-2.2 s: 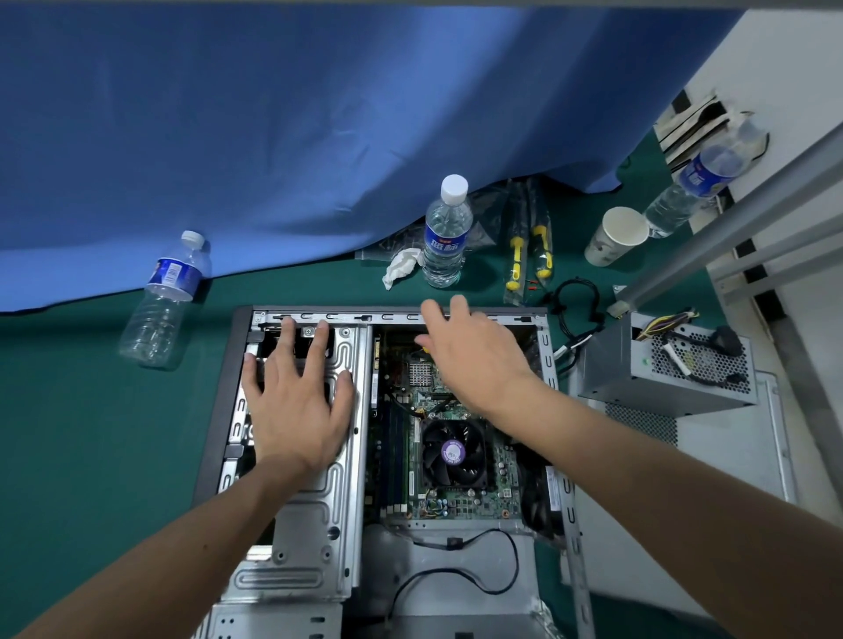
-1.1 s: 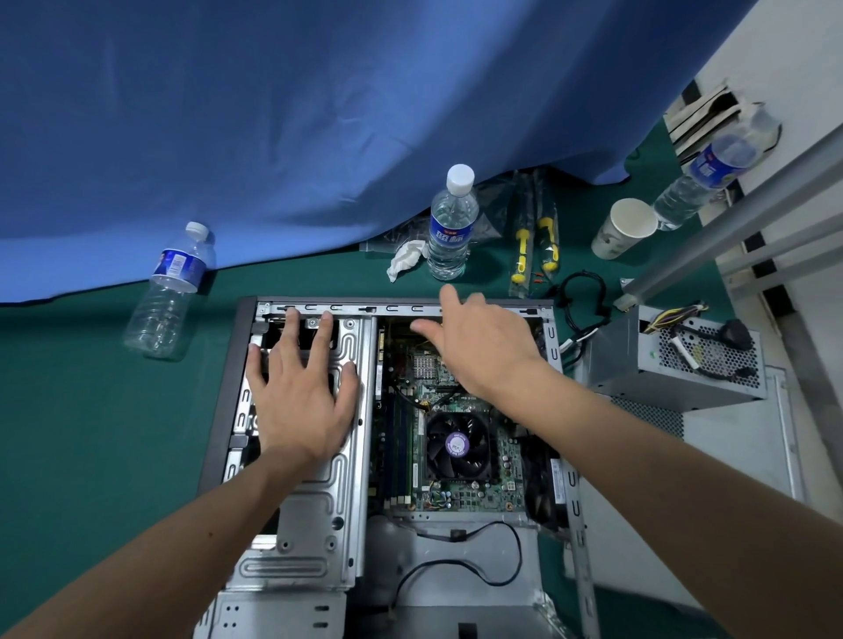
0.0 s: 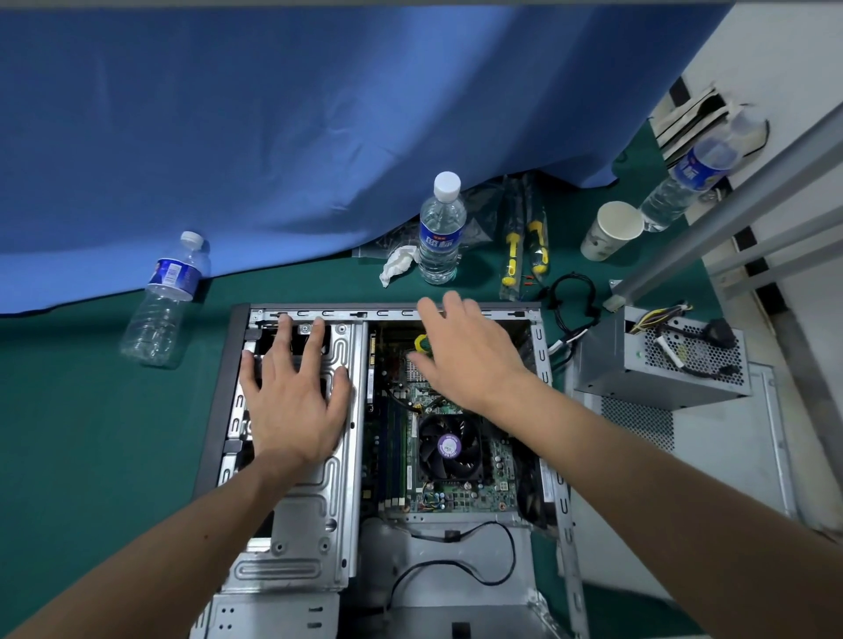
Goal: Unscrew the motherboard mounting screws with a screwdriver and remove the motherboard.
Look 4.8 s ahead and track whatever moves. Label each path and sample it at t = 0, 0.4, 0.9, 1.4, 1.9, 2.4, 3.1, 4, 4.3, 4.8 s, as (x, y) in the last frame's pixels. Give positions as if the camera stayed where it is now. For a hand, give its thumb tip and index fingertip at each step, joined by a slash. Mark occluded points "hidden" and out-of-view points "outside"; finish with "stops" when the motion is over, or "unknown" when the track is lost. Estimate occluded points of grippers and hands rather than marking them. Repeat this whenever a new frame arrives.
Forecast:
green and yellow screwdriver: (423, 344) (427, 342) (427, 342) (426, 341) (432, 346) hidden hidden (436, 346) stops
left hand: (338, 365)/(315, 323) (340, 364)/(318, 322) (344, 372)/(332, 335) stops
right hand: (420, 341)/(427, 312) (420, 340)/(428, 312) (425, 326)/(441, 308) (443, 340)/(423, 317) (457, 356)/(429, 320) (424, 341)/(408, 317) (420, 324)/(408, 308) (454, 359)/(433, 332) (455, 351)/(439, 328) (441, 353)/(444, 323)

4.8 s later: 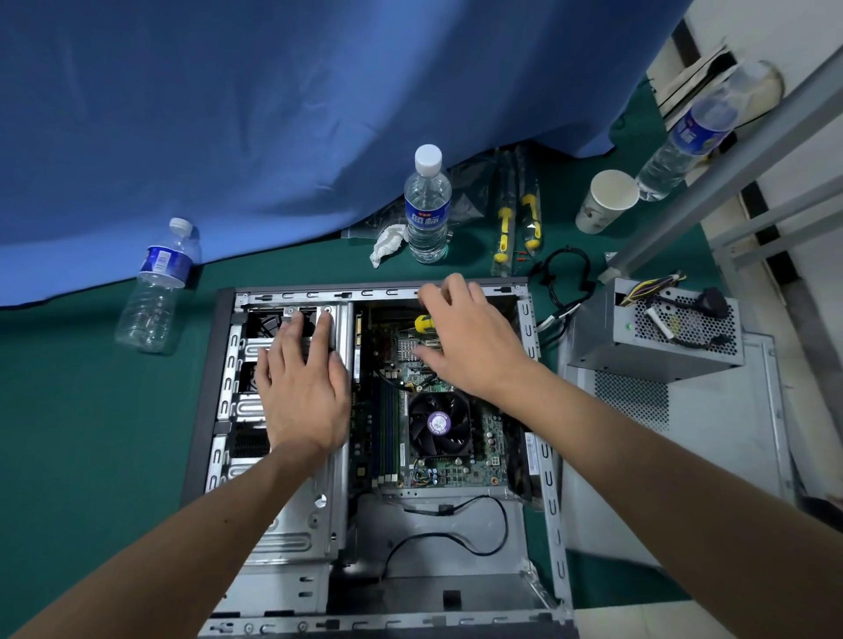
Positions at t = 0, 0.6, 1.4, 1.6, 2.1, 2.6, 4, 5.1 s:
green and yellow screwdriver: (424, 323) (440, 340) (474, 353) (512, 381) (571, 454) (568, 553) (552, 454) (316, 455)
left hand: (330, 354)/(320, 317) (331, 354)/(320, 318) (332, 352)/(323, 319) (351, 357)/(344, 317) (434, 388)/(452, 389) (527, 516)/(516, 590) (351, 474)/(317, 420) (329, 480)/(316, 505)
right hand: (425, 332)/(427, 302) (472, 358)/(449, 327) (493, 366)/(483, 337) (539, 400)/(528, 373) (613, 477)/(599, 453) (529, 578)/(525, 558) (545, 469)/(545, 476) (586, 482)/(576, 472)

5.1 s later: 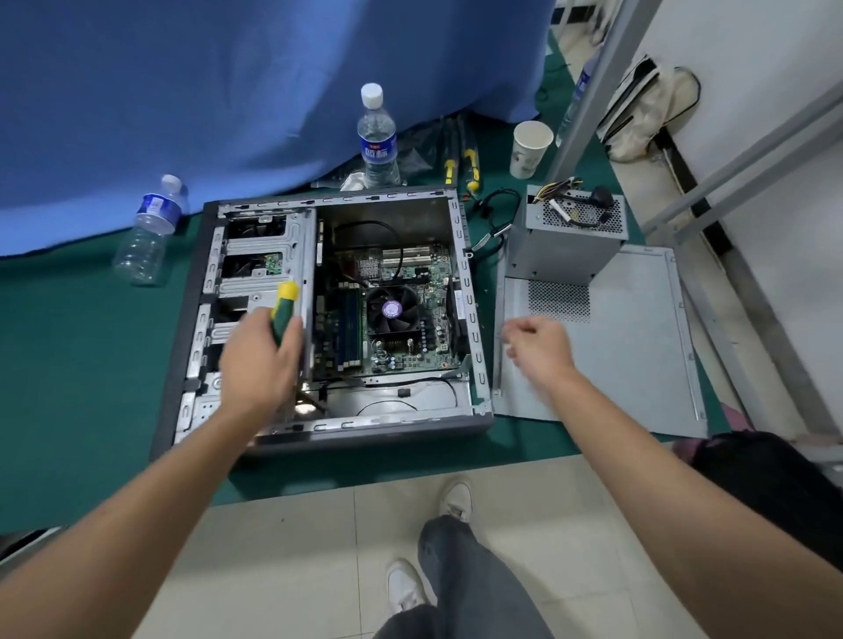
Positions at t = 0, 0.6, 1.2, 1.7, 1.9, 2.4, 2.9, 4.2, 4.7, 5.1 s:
green and yellow screwdriver: (286, 296) (293, 272) stops
small silver metal tool: hidden hidden hidden (506, 284) (429, 256) hidden hidden hidden hidden hidden
left hand: (297, 316)/(288, 342) (294, 292)/(279, 289) (296, 289)/(280, 284) (294, 289)/(280, 289) (294, 287)/(279, 289) (294, 286)/(278, 289) (293, 286)/(273, 283) stops
right hand: (510, 329)/(504, 328) (481, 328)/(476, 338) (487, 317)/(474, 327) (512, 286)/(506, 301) (429, 281)/(434, 305) (343, 361)/(348, 360) (341, 360)/(335, 363) (312, 350)/(321, 353) stops

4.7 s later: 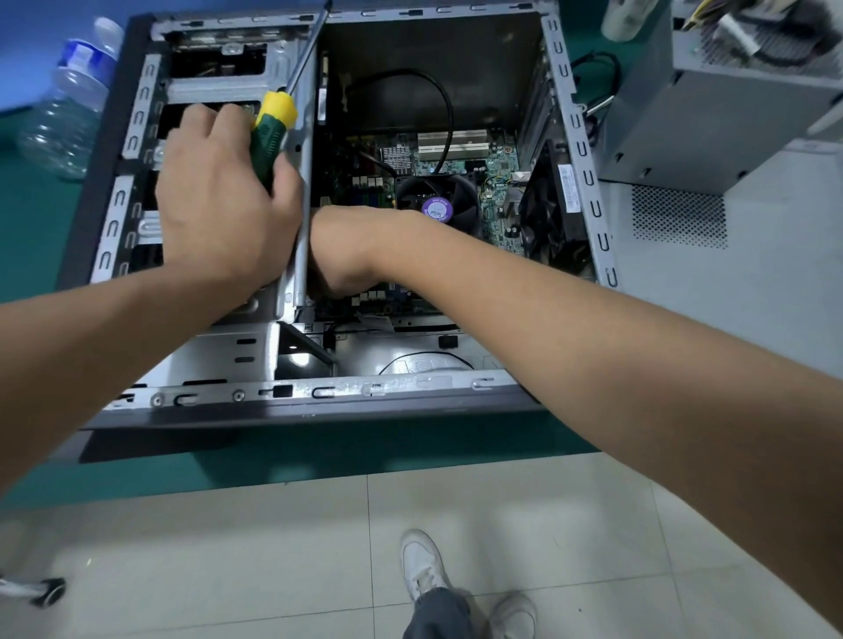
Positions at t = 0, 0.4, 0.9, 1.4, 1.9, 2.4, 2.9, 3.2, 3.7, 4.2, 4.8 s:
right hand: (310, 273)/(319, 274) (310, 276)/(322, 284) (314, 272)/(324, 279) (301, 275)/(315, 287) (336, 287)/(350, 295) (312, 290)/(308, 294) (308, 264)/(319, 278) (302, 282)/(305, 287) (299, 275)/(302, 283) (309, 271)/(322, 282) (296, 273)/(317, 286)

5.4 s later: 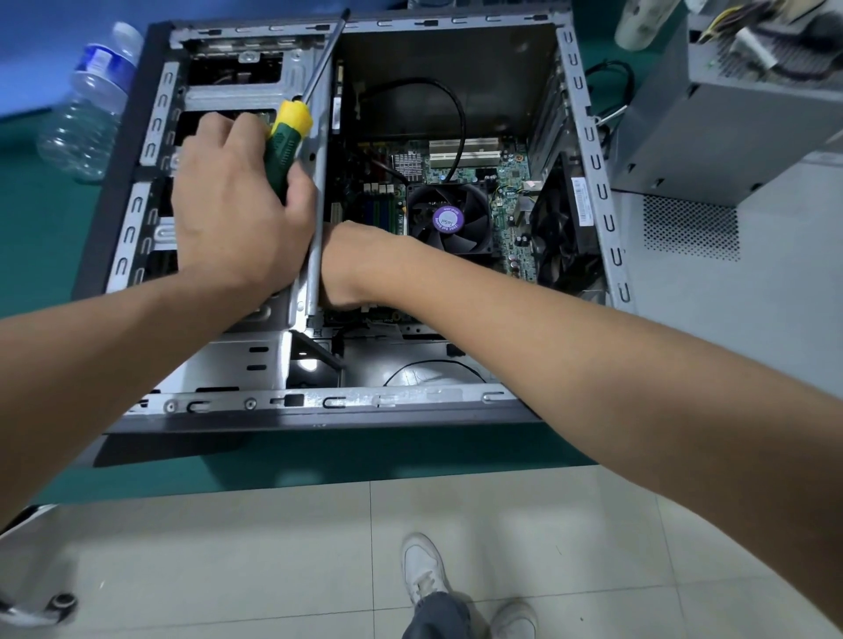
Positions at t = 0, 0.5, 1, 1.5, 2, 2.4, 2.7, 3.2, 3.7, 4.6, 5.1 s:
green and yellow screwdriver: (291, 123) (290, 122) (292, 124) (294, 127) (296, 136) (297, 136) (298, 140) (298, 145) (294, 157) (283, 163) (295, 172)
small silver metal tool: hidden hidden hidden hidden hidden hidden hidden hidden (643, 112) (601, 253) hidden
right hand: (308, 269)/(322, 282) (319, 266)/(333, 278) (331, 286)/(348, 288) (356, 304)/(374, 310) (384, 338)/(388, 348) (378, 314)/(377, 326) (331, 316)/(338, 324) (351, 321)/(358, 332) (595, 118)/(595, 129) (598, 257)/(580, 260) (620, 224)/(600, 221)

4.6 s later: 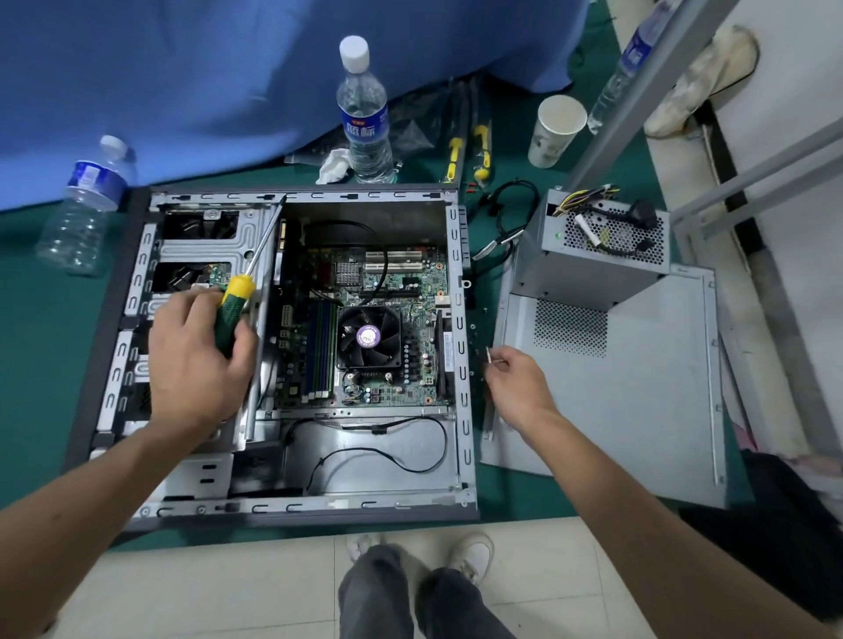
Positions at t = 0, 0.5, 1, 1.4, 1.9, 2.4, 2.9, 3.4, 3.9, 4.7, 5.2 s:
green and yellow screwdriver: (238, 291) (249, 297) (243, 291) (228, 304) (221, 306) stops
black cable with yellow connector: (378, 237) (378, 237) (378, 237) (378, 237) (378, 237) (378, 237) (378, 237) (363, 242) (383, 234) (397, 236) (407, 230)
left hand: (242, 318)/(224, 303) (242, 318)/(225, 307) (229, 315)/(211, 266) (223, 314)/(194, 275) (376, 363)/(382, 284) (372, 371)/(379, 312) (372, 363)/(349, 312) (386, 285)/(385, 267) (371, 242)/(375, 218) (372, 286)/(367, 258) (400, 278)/(405, 265)
right hand: (487, 362)/(475, 360) (499, 342)/(489, 334) (431, 253)/(452, 204) (433, 256)/(454, 205) (432, 263)/(453, 210) (427, 264)/(453, 207) (428, 258)/(452, 208) (426, 261)/(452, 208) (422, 260)/(451, 206) (424, 264)/(453, 206) (428, 268)/(454, 210)

